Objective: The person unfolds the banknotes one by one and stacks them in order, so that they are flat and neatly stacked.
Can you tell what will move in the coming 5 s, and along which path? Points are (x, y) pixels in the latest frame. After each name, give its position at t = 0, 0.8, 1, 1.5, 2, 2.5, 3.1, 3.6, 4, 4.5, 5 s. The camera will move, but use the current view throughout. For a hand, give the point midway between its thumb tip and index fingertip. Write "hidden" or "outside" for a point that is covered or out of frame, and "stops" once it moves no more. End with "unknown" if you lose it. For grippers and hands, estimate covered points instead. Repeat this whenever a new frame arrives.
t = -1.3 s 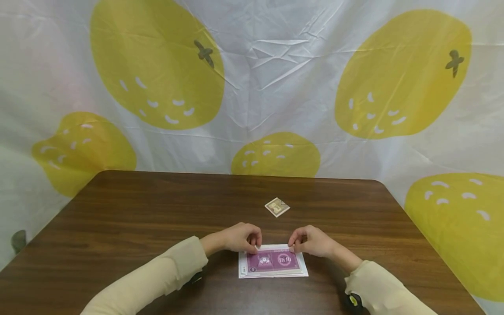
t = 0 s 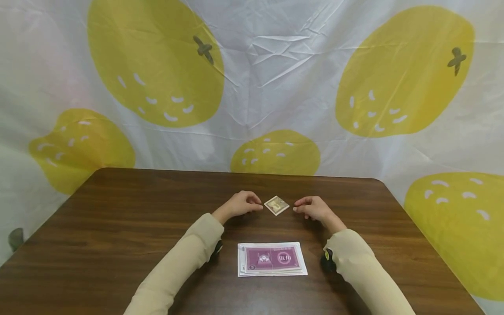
small brown banknote: (276, 206) (276, 205) (276, 205) (275, 207) (274, 208) (272, 210) (273, 206) (274, 201) (273, 207) (274, 213) (272, 219)
right hand: (295, 205) (289, 203) (288, 204) (286, 205) (285, 205) (282, 201) (282, 199) (285, 200) (283, 204) (282, 206) (279, 209)

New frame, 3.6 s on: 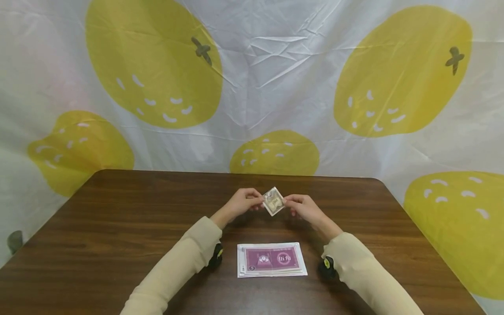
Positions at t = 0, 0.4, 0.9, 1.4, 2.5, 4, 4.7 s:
small brown banknote: (273, 201) (272, 207) (273, 213) (271, 219) (268, 219) (272, 253) (272, 258)
left hand: (266, 198) (266, 199) (270, 201) (267, 206) (259, 208) (257, 240) (256, 244)
right hand: (284, 200) (282, 204) (281, 206) (278, 209) (286, 208) (291, 236) (291, 242)

